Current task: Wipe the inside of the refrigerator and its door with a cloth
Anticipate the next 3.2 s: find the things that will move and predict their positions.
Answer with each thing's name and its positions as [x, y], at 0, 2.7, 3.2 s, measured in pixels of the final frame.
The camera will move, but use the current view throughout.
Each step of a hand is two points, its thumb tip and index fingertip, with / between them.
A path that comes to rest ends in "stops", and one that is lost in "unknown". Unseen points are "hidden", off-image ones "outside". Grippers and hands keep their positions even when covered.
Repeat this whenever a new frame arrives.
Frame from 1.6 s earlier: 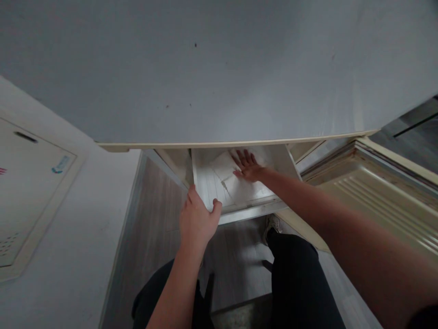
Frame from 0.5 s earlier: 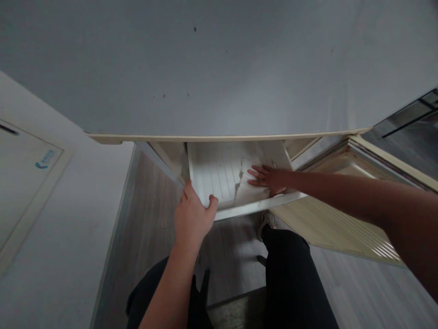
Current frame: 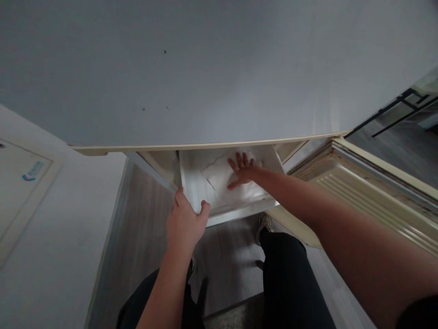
white cloth: [224, 175] hidden [265, 173]

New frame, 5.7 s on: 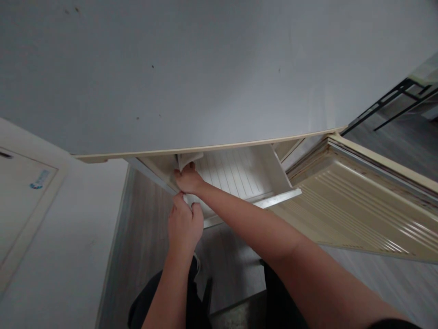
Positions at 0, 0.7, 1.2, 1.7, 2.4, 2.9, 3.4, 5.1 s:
white cloth: [189, 162] [211, 204] [296, 184] [207, 209] [273, 197] [271, 186] [253, 155] [190, 166]
white plastic fridge drawer: [236, 183] [232, 185] [232, 185] [232, 185] [233, 187] [235, 179] [227, 160] [222, 160]
left hand: [192, 204]/[185, 194] [186, 208]/[171, 188] [188, 207]/[175, 188] [160, 208]/[178, 192] [250, 234]/[251, 220] [255, 225]/[242, 201] [228, 179]/[225, 160] [226, 209]/[223, 204]
right hand: [173, 172]/[177, 166] [209, 238]/[202, 232] [294, 210]/[284, 190] [193, 254]/[185, 235] [258, 220]/[261, 204] [255, 208]/[260, 195] [247, 173]/[244, 155] [189, 184]/[179, 176]

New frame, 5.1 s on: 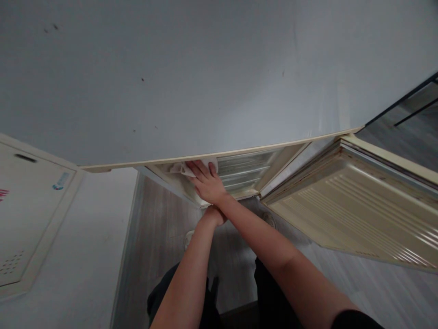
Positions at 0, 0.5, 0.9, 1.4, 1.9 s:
white cloth: [195, 168] [238, 169] [268, 167] [239, 166] [233, 185]
right hand: [194, 186]/[184, 178] [230, 183]/[230, 170] [260, 163]/[271, 162] [219, 169]/[238, 158] [230, 195]/[230, 184]

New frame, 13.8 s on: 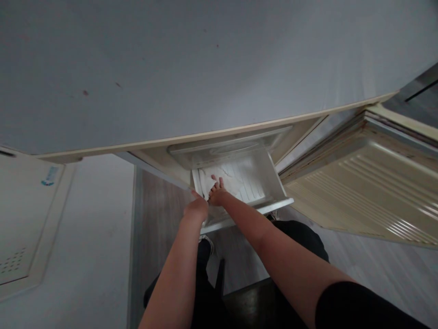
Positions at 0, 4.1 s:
white cloth: [211, 181] [193, 179]
left hand: [207, 207]/[195, 194] [190, 199]/[183, 199]
right hand: [207, 202]/[211, 192] [186, 192]/[186, 189]

